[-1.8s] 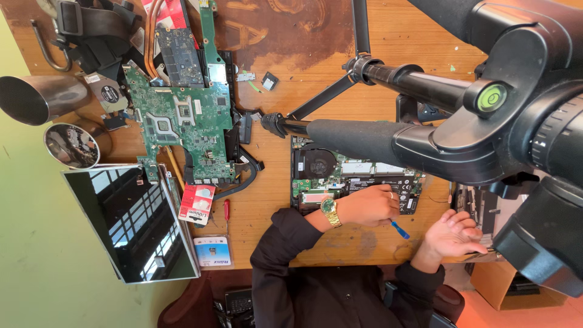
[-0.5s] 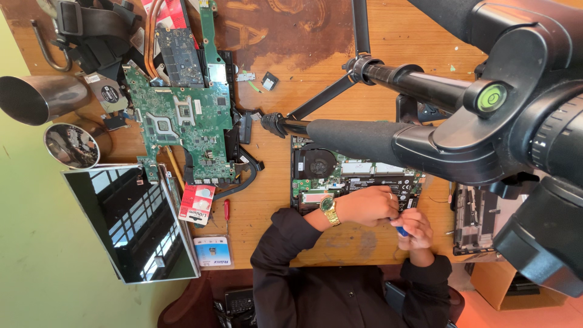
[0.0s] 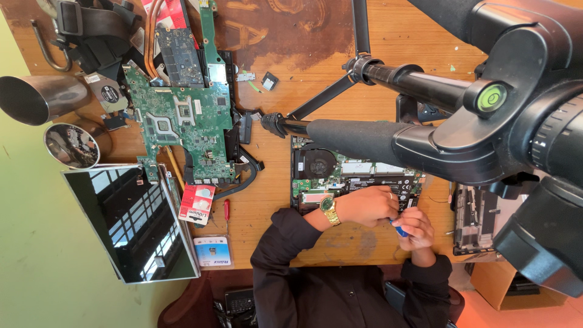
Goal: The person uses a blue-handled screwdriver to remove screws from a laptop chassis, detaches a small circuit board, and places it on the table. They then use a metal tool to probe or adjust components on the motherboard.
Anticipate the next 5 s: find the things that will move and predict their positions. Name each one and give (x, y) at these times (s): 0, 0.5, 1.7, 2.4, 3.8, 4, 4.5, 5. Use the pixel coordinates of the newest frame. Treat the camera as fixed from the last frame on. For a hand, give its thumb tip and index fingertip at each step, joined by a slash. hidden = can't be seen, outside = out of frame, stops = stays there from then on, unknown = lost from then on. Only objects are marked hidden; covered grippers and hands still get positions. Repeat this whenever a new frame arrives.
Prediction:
blue-handled screwdriver: (399, 229) (399, 229) (412, 250) (428, 200) (429, 205) (435, 206) (431, 201) (429, 202)
left hand: (386, 224)/(387, 220) (388, 224)/(389, 220) (386, 218)/(388, 215) (386, 217)/(391, 215) (412, 200)/(414, 196) (412, 201)/(415, 195) (412, 201)/(418, 193) (412, 201)/(413, 197)
right hand: (396, 226)/(401, 222) (392, 233)/(401, 227) (400, 246)/(406, 239) (427, 199)/(438, 200) (422, 206)/(436, 200) (427, 205)/(446, 200) (427, 204)/(441, 201) (428, 208)/(437, 205)

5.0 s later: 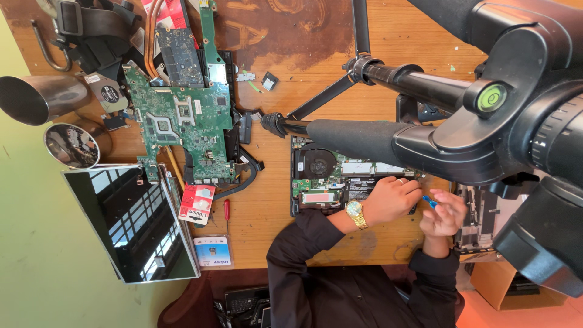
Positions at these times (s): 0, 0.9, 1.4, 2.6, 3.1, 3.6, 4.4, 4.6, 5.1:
blue-handled screwdriver: (430, 202) (434, 223) (358, 225) (358, 204) stops
left hand: (413, 201)/(414, 197) (406, 215)/(409, 208) (342, 219)/(344, 215) (338, 201)/(343, 192) (341, 196)/(348, 191) stops
right hand: (429, 208)/(438, 205) (427, 219)/(443, 220) (357, 230)/(352, 227) (353, 207)/(354, 207) (350, 204)/(355, 203) (353, 198)/(357, 197) (349, 201)/(352, 197) stops

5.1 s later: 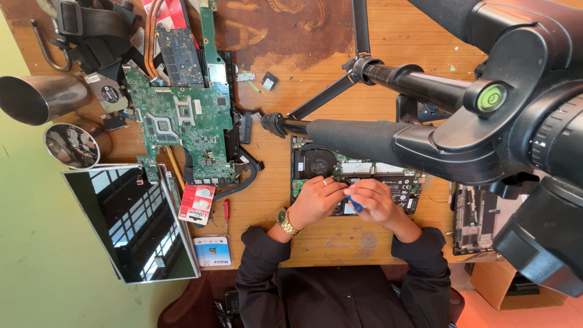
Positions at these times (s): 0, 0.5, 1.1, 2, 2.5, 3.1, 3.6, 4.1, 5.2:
blue-handled screwdriver: (355, 205) (358, 208) (446, 185) (432, 185) stops
thin dark metal tool: hidden hidden hidden (356, 185) (355, 174) (355, 174) (356, 177) (357, 181) (351, 177)
left hand: (341, 196)/(344, 192) (343, 197)/(345, 193) (352, 204)/(352, 183) (330, 185)/(337, 180) stops
right hand: (348, 202)/(352, 196) (346, 207)/(353, 201) (441, 186)/(451, 180) (353, 187)/(345, 184) (349, 181)/(345, 180) (349, 182)/(345, 180) (352, 184)/(347, 181) (355, 184)/(352, 183) (352, 183)/(345, 180)

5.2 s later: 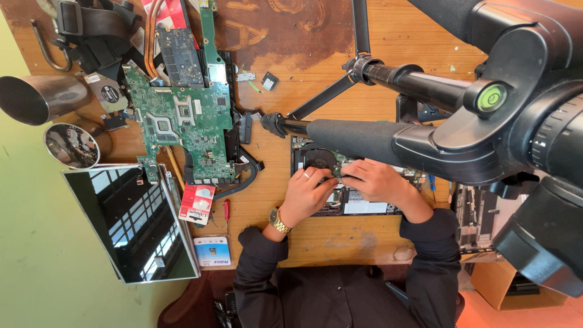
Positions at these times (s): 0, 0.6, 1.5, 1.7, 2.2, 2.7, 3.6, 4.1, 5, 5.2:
thin dark metal tool: (352, 177) (358, 176) (361, 177) (360, 178) (360, 179) (359, 180) (358, 182) (357, 182) (376, 190) hidden
right hand: (352, 182)/(345, 179) (344, 186)/(352, 178) (352, 186)/(355, 181) (357, 184)/(353, 181) (355, 183)/(347, 179) (356, 186)/(348, 180) (349, 187)/(346, 182) (350, 185)/(346, 181) (357, 196)/(366, 191) (376, 193)/(375, 183)

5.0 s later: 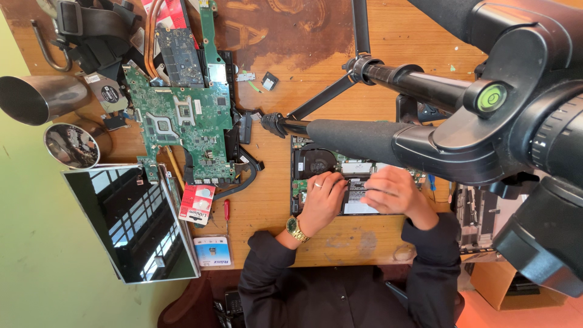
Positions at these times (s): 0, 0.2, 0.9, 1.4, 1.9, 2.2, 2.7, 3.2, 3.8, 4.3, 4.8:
black laptop battery: (359, 197) (359, 197) (379, 195) (376, 196) (376, 203) (380, 215) (410, 244) (413, 235) (405, 235) stops
left hand: (344, 188)/(345, 180) (344, 189)/(345, 181) (346, 189)/(353, 183) (346, 188)/(351, 181) (347, 185)/(350, 177) (343, 185)/(350, 176) (343, 188)/(350, 176) (346, 188)/(349, 176) (342, 194)/(343, 186) (334, 190)/(337, 184) (301, 192)/(292, 179)
right hand: (357, 196)/(366, 191) (377, 193)/(375, 184) (362, 208)/(385, 177) (360, 217)/(371, 185) (359, 215)/(377, 198) (382, 218)/(385, 209) (414, 261)/(401, 259) (402, 249)/(397, 247) (392, 253)/(404, 237) (388, 197)/(395, 190) (383, 192)/(389, 187)

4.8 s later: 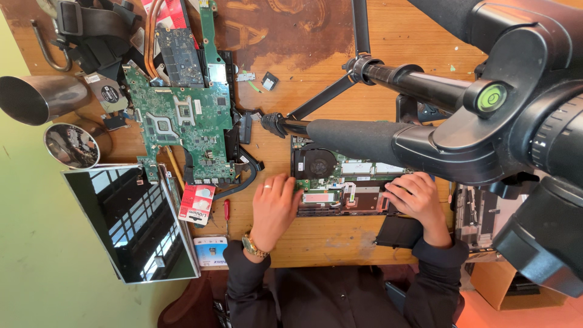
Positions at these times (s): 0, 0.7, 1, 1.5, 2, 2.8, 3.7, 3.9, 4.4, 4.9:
small green circuit board: (302, 186) (302, 191) (330, 212) (378, 190) (379, 191) (379, 191) (302, 206) (283, 193) (296, 190) (299, 187)
thin dark metal tool: hidden hidden (368, 233) (398, 202) (395, 186) (395, 188) (387, 196) hidden hidden hidden
left hand: (301, 191)/(292, 178) (300, 199)/(293, 183) (325, 219)/(337, 210) (370, 195)/(374, 189) (372, 196)/(373, 191) (372, 194)/(373, 192) (296, 209)/(296, 205) (277, 198)/(276, 190) (289, 195)/(289, 182) (289, 192)/(291, 181)
right hand: (383, 192)/(389, 186) (384, 191)/(389, 186) (363, 233)/(360, 228) (388, 196)/(392, 190) (386, 187)/(387, 182) (385, 187)/(386, 182) (376, 198)/(375, 186) (345, 210)/(336, 199) (316, 202)/(305, 185) (319, 200)/(309, 183)

